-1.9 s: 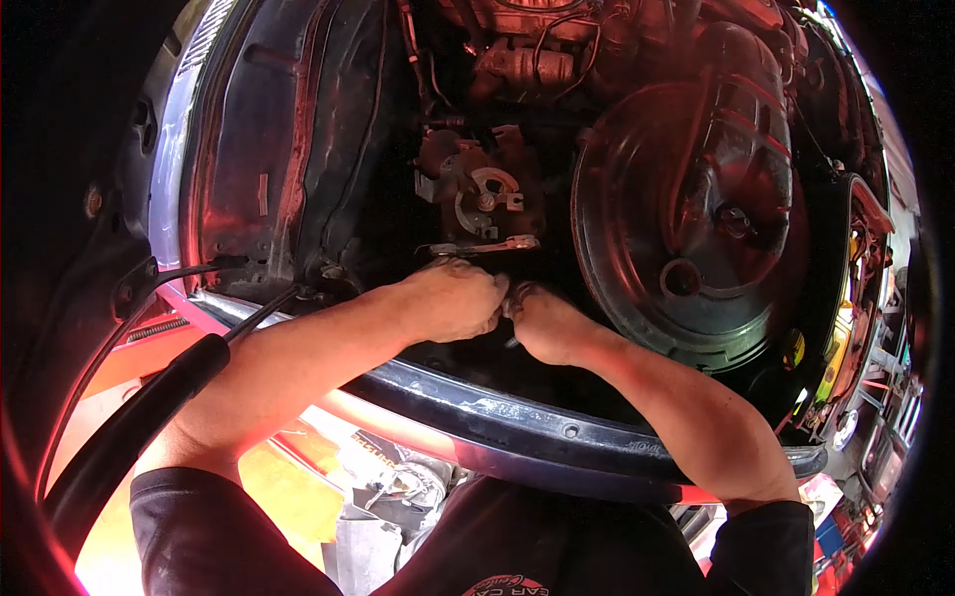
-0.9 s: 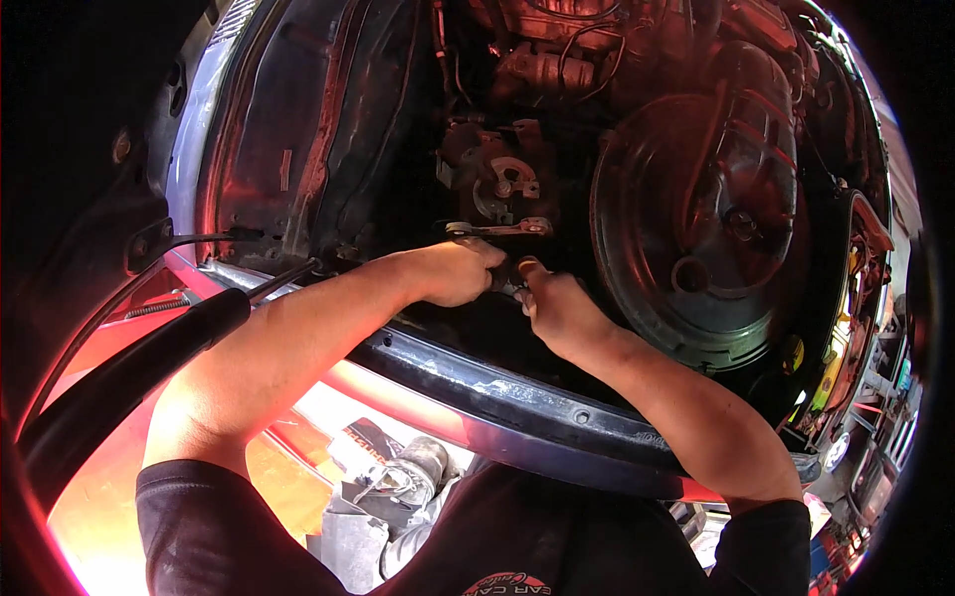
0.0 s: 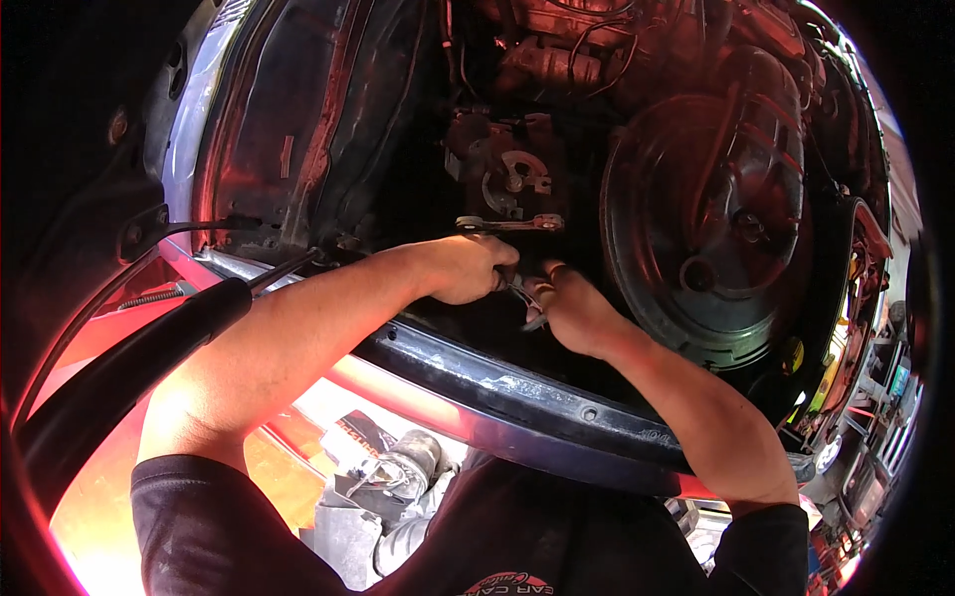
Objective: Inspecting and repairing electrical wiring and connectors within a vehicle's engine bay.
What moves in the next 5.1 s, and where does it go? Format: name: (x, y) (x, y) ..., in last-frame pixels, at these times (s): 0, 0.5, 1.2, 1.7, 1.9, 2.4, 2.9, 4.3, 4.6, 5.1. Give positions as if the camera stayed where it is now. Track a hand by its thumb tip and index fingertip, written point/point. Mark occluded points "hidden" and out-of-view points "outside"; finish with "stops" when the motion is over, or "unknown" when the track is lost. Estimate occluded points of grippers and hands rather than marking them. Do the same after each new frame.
wiring harness with black connector: (516, 279) (511, 277) (521, 287) (533, 292) (531, 294) (530, 286) (528, 283) (514, 275) (527, 285) (527, 285)
left hand: (495, 278)/(503, 275) (490, 272)/(501, 264) (483, 283)/(498, 274) (500, 303)/(523, 273) (509, 308)/(526, 279) (502, 279)/(518, 274) (520, 284)/(519, 280) (500, 282)/(500, 285) (508, 291)/(506, 282) (505, 284)/(509, 284)
right hand: (535, 286)/(528, 288) (539, 289)/(531, 277) (535, 292)/(536, 302) (531, 296)/(531, 310) (532, 298)/(533, 314) (534, 296)/(532, 301) (546, 292)/(537, 296) (526, 292)/(527, 278) (533, 293)/(527, 302) (541, 293)/(533, 294)

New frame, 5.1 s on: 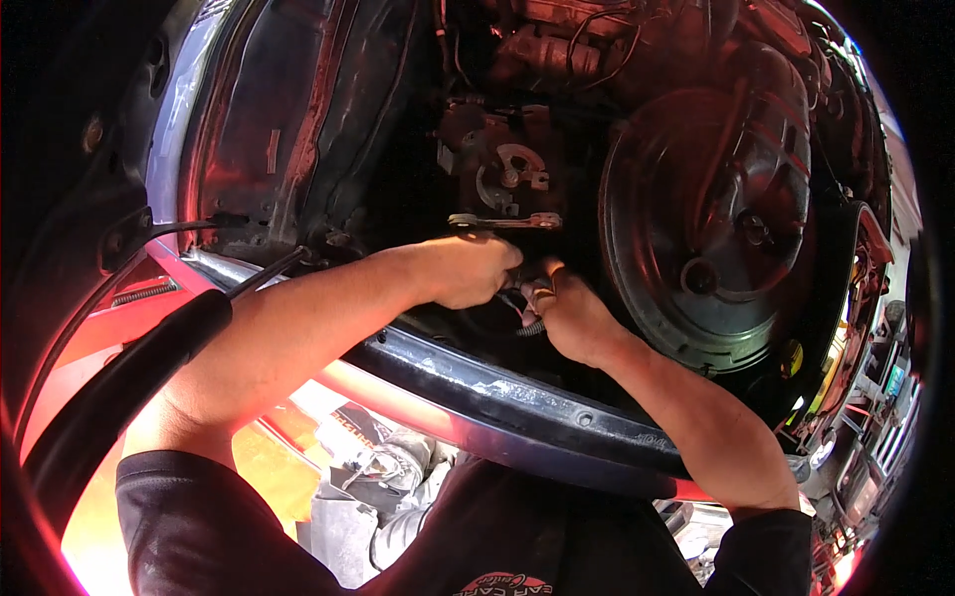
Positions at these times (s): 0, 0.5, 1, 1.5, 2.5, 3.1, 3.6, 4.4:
left hand: (498, 281)/(502, 280) (496, 271)/(496, 269) (505, 277)/(507, 273) (474, 274)/(483, 269) (514, 299)/(520, 285) (502, 289)/(503, 281) (490, 281)/(495, 279) (497, 292)/(501, 280)
right hand: (535, 290)/(527, 291) (525, 290)/(530, 278) (523, 290)/(527, 300) (516, 307)/(526, 317) (534, 303)/(539, 283) (535, 298)/(537, 285) (534, 300)/(537, 298) (531, 296)/(525, 296)

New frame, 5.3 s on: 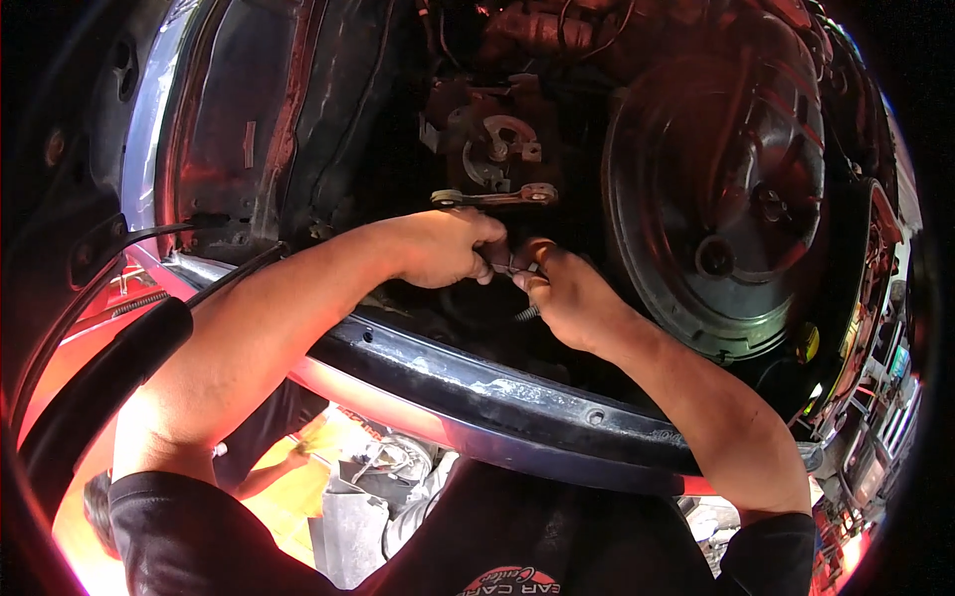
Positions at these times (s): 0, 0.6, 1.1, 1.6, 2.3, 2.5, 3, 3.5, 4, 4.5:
black corrugated wire sleeve: (527, 313) hidden hidden hidden (527, 316) (518, 317) (524, 310) (498, 299) (503, 298) (524, 314)
wiring harness with black connector: (503, 259) (512, 265) (507, 261) (504, 267) (503, 262) (506, 261) (510, 258) (520, 272) (522, 267) (509, 264)
left hand: (488, 278)/(492, 260) (490, 280)/(491, 271) (494, 276)/(493, 263) (484, 277)/(486, 261) (478, 268)/(485, 258) (482, 265)/(500, 248) (488, 262)/(487, 260) (490, 265)/(510, 252) (497, 259)/(506, 253) (491, 269)/(501, 257)
right hand: (527, 279)/(530, 276) (524, 283)/(529, 275) (522, 280)/(529, 272) (513, 281)/(528, 281) (523, 277)/(525, 279) (521, 277)/(521, 281) (528, 273)/(525, 263) (515, 273)/(508, 282) (524, 266)/(519, 273) (527, 277)/(532, 270)

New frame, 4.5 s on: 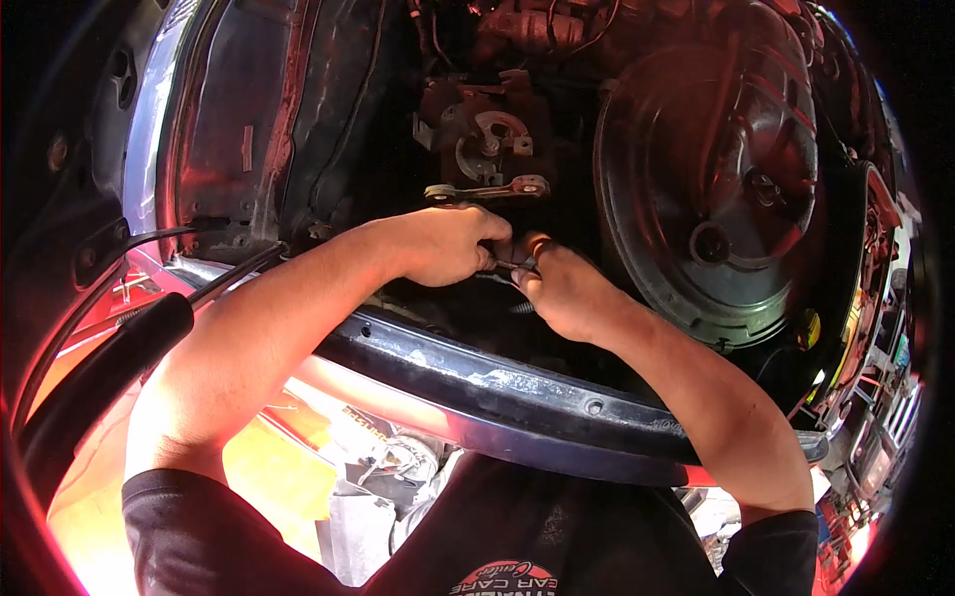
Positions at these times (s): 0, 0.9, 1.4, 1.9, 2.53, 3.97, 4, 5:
black corrugated wire sleeve: (521, 308) (630, 259) (703, 224) stops
wiring harness with black connector: (504, 259) (500, 251) (498, 247) (496, 254) (501, 258) (494, 258) (495, 259) (464, 245)
left hand: (487, 265)/(497, 253) (712, 275)/(733, 258) (468, 244)/(476, 218) (482, 254)/(478, 258) (477, 262)/(478, 254) (476, 258)/(472, 254) (478, 257)/(472, 255) (332, 363)/(335, 326)
right hand: (522, 272)/(527, 265) (531, 277)/(508, 254) (515, 259)/(509, 260) (522, 267)/(512, 266) (515, 275)/(522, 283) (510, 272)/(507, 276) (509, 271)/(507, 272) (510, 269)/(510, 251)

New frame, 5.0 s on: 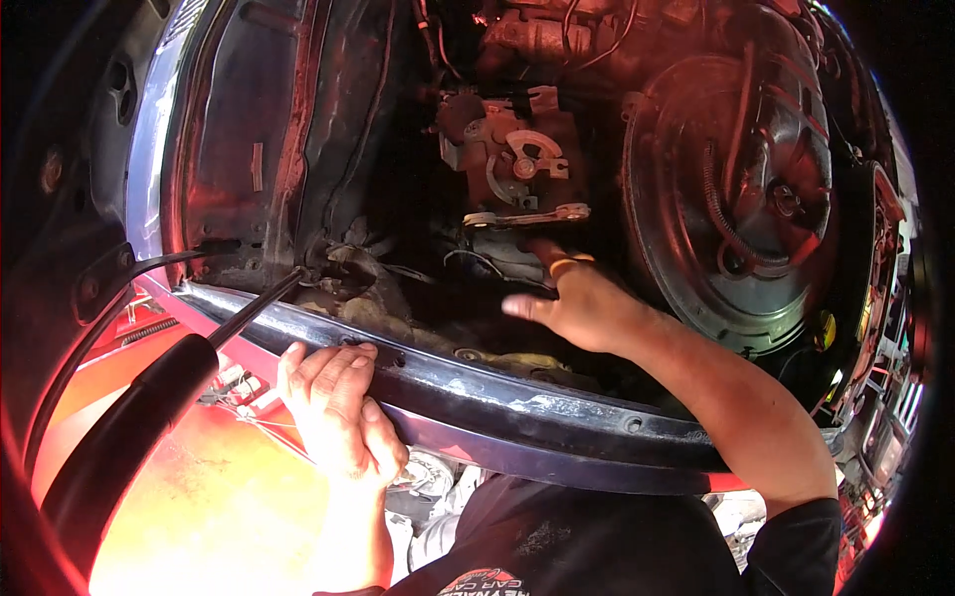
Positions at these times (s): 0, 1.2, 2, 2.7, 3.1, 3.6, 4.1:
wiring harness with black connector: (485, 264) (477, 234) (488, 304) stops
left hand: (362, 397)/(364, 359) (364, 396)/(362, 353) (361, 412)/(363, 374) (364, 416)/(364, 383) (348, 418)/(346, 377) (355, 408)/(356, 374) (356, 407)/(361, 368)
right hand: (534, 287)/(532, 268) (566, 305)/(554, 282) (710, 484)/(724, 458) (709, 485)/(724, 453) (702, 476)/(717, 451) (718, 487)/(732, 471) (738, 494)/(750, 479)

